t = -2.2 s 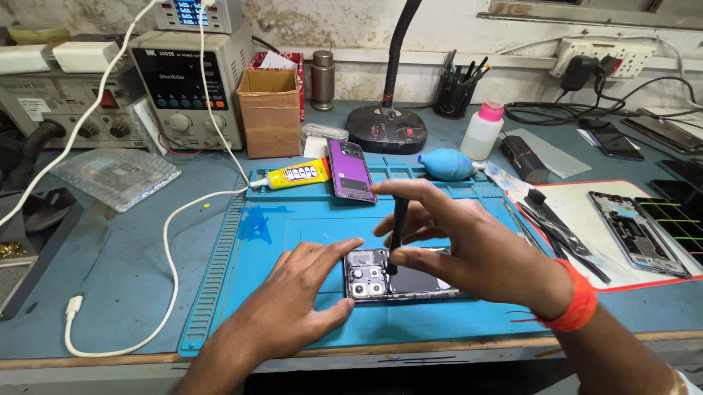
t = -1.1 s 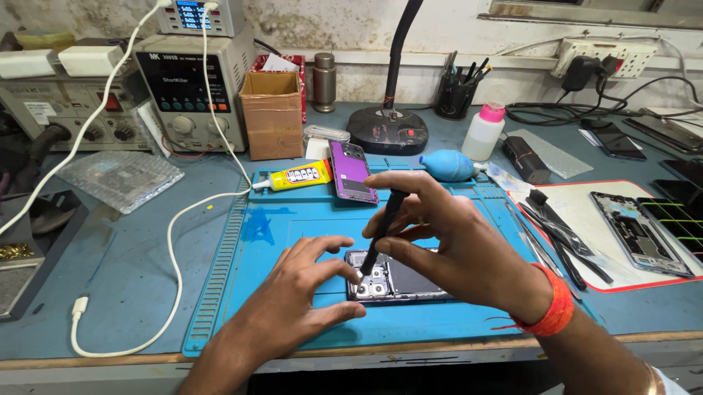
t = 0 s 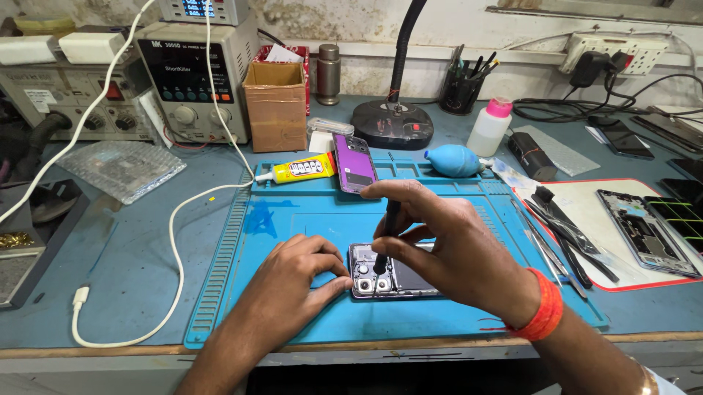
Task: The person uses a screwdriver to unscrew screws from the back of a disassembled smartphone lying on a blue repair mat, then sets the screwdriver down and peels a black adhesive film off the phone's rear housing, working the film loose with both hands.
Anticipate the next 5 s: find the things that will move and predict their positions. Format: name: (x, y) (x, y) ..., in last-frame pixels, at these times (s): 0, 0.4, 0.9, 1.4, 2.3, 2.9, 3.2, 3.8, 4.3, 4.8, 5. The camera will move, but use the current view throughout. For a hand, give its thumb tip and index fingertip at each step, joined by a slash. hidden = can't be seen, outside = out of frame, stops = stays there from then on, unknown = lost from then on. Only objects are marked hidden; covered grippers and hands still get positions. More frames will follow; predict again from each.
black precision screwdriver: (386, 244) (388, 243) (388, 243) (398, 252) (400, 253) (399, 253) (402, 252) (399, 251) (405, 244) (403, 250) (403, 251)
left hand: (348, 287)/(340, 280) (348, 288)/(340, 279) (348, 275)/(345, 271) (355, 295)/(348, 283) (355, 299)/(343, 285) (346, 300)/(338, 291) (347, 304)/(342, 294) (350, 301)/(342, 291) (353, 300)/(347, 287) stops
right hand: (375, 249)/(366, 194) (377, 250)/(364, 192) (384, 251)/(365, 194) (398, 256)/(376, 199) (402, 262)/(380, 204) (396, 274)/(378, 203) (401, 278)/(379, 209) (398, 264)/(377, 201) (408, 257)/(387, 189) (403, 261)/(381, 198) (405, 262)/(382, 198)

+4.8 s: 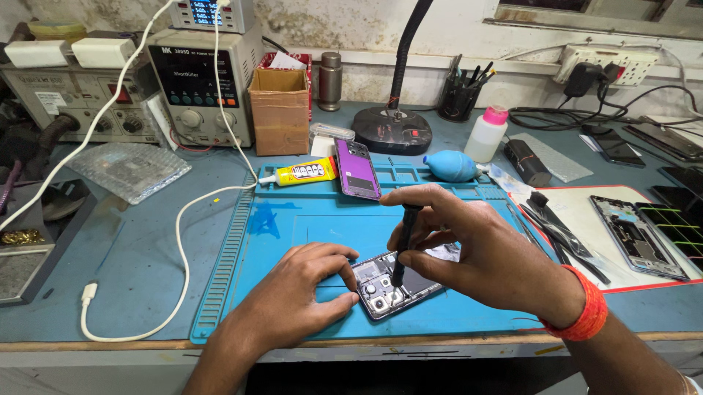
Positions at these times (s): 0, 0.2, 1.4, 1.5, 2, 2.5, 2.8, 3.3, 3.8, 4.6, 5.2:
left hand: (351, 303)/(347, 289) (352, 302)/(348, 288) (358, 304)/(351, 279) (358, 305)/(351, 279) (357, 305)/(350, 279) (357, 305)/(350, 278) (355, 306)/(350, 280) (357, 305)/(350, 277) (357, 305)/(350, 278) (381, 327)/(367, 250) (374, 314)/(368, 250)
right hand: (402, 262)/(381, 201) (404, 263)/(382, 201) (396, 263)/(383, 203) (399, 265)/(386, 202) (404, 264)/(386, 208) (402, 268)/(374, 216) (406, 271)/(379, 227) (403, 266)/(386, 214) (410, 259)/(391, 202) (391, 250)/(380, 198) (382, 248)/(375, 203)

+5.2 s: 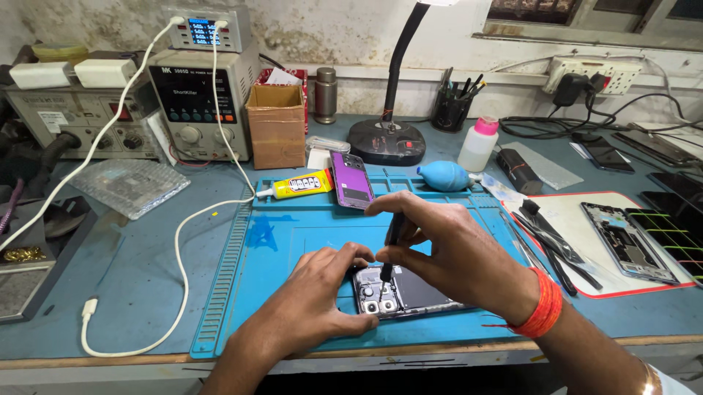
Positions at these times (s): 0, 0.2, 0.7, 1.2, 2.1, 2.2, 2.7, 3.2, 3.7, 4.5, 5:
black precision screwdriver: (390, 253) (392, 254) (396, 251) (395, 252) (400, 253) (401, 255) (400, 252) (399, 252) (391, 249) (402, 222) (403, 224)
left hand: (373, 324)/(365, 260) (372, 322)/(368, 259) (371, 323)/(368, 265) (368, 321)/(367, 265) (370, 322)/(368, 265) (372, 320)/(368, 264) (373, 320)/(369, 265) (373, 320)/(368, 267) (377, 308)/(361, 277) (361, 290)/(351, 284) (360, 290)/(350, 285)
right hand: (379, 258)/(370, 213) (390, 264)/(367, 219) (392, 260)/(377, 214) (392, 252)/(381, 219) (398, 248)/(391, 221) (400, 262)/(374, 233) (399, 251)/(390, 224) (397, 254)/(392, 227) (391, 248)/(390, 223) (402, 215)/(401, 180) (399, 215)/(396, 185)

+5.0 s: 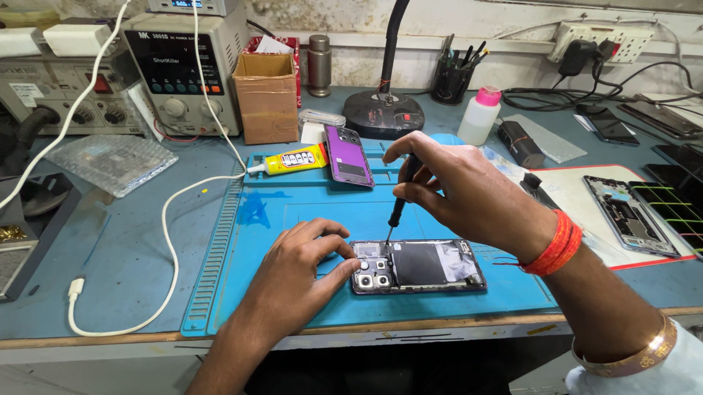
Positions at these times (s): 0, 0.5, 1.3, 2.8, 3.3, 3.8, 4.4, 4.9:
black precision screwdriver: (400, 200) (400, 205) (400, 199) (406, 202) (411, 202) (408, 202) (372, 221) (385, 188)
left hand: (357, 266)/(347, 262) (341, 270)/(334, 267) (337, 278)/(333, 269) (343, 278)/(335, 270) (342, 279)/(334, 268) (343, 279)/(338, 264) (349, 273)/(337, 264) (349, 283)/(334, 272)
right hand: (396, 190)/(393, 159) (395, 204)/(373, 167) (403, 190)/(406, 166) (409, 198)/(416, 174) (419, 190)/(423, 192) (403, 202)/(401, 192) (375, 220)/(375, 210) (391, 174)/(391, 149)

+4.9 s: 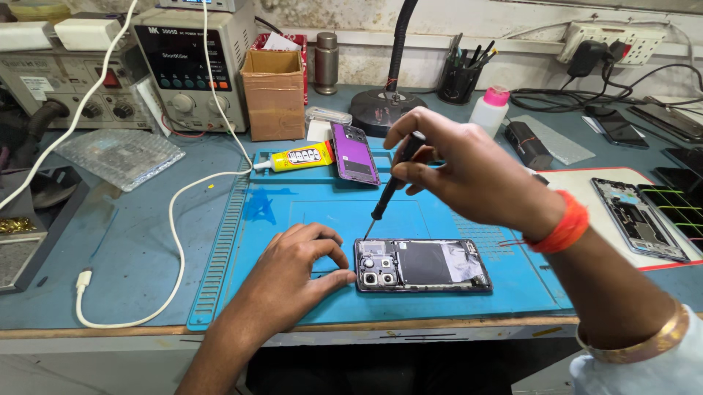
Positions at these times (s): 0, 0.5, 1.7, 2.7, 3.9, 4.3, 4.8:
black precision screwdriver: (391, 187) (378, 192) (371, 201) stops
left hand: (352, 281)/(338, 270) (354, 282)/(338, 270) (358, 298)/(348, 267) stops
right hand: (397, 173)/(398, 148) (377, 182)/(375, 152) (366, 198)/(350, 154) (365, 201)/(366, 160) (376, 189)/(388, 166) (377, 197)/(371, 181) (371, 190)/(374, 171)

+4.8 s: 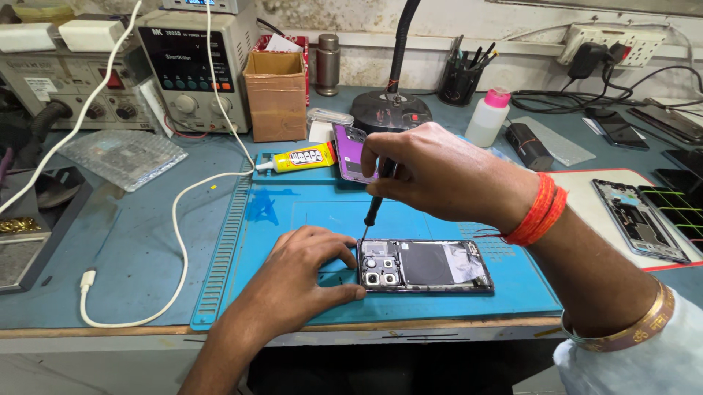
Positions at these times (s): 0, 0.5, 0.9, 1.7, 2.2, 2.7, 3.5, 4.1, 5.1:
black precision screwdriver: (378, 199) (378, 200) (368, 213) (392, 195) stops
left hand: (362, 297)/(351, 268) (362, 284)/(346, 263) (351, 270)/(339, 263) (349, 273)/(341, 263) stops
right hand: (373, 191)/(376, 172) (380, 202)/(374, 177) (371, 210)/(364, 187) (389, 190)/(394, 165) (380, 193)/(380, 172) (377, 192)/(387, 169) (388, 199)/(376, 178) (387, 197)/(381, 180) (387, 190)/(389, 171)

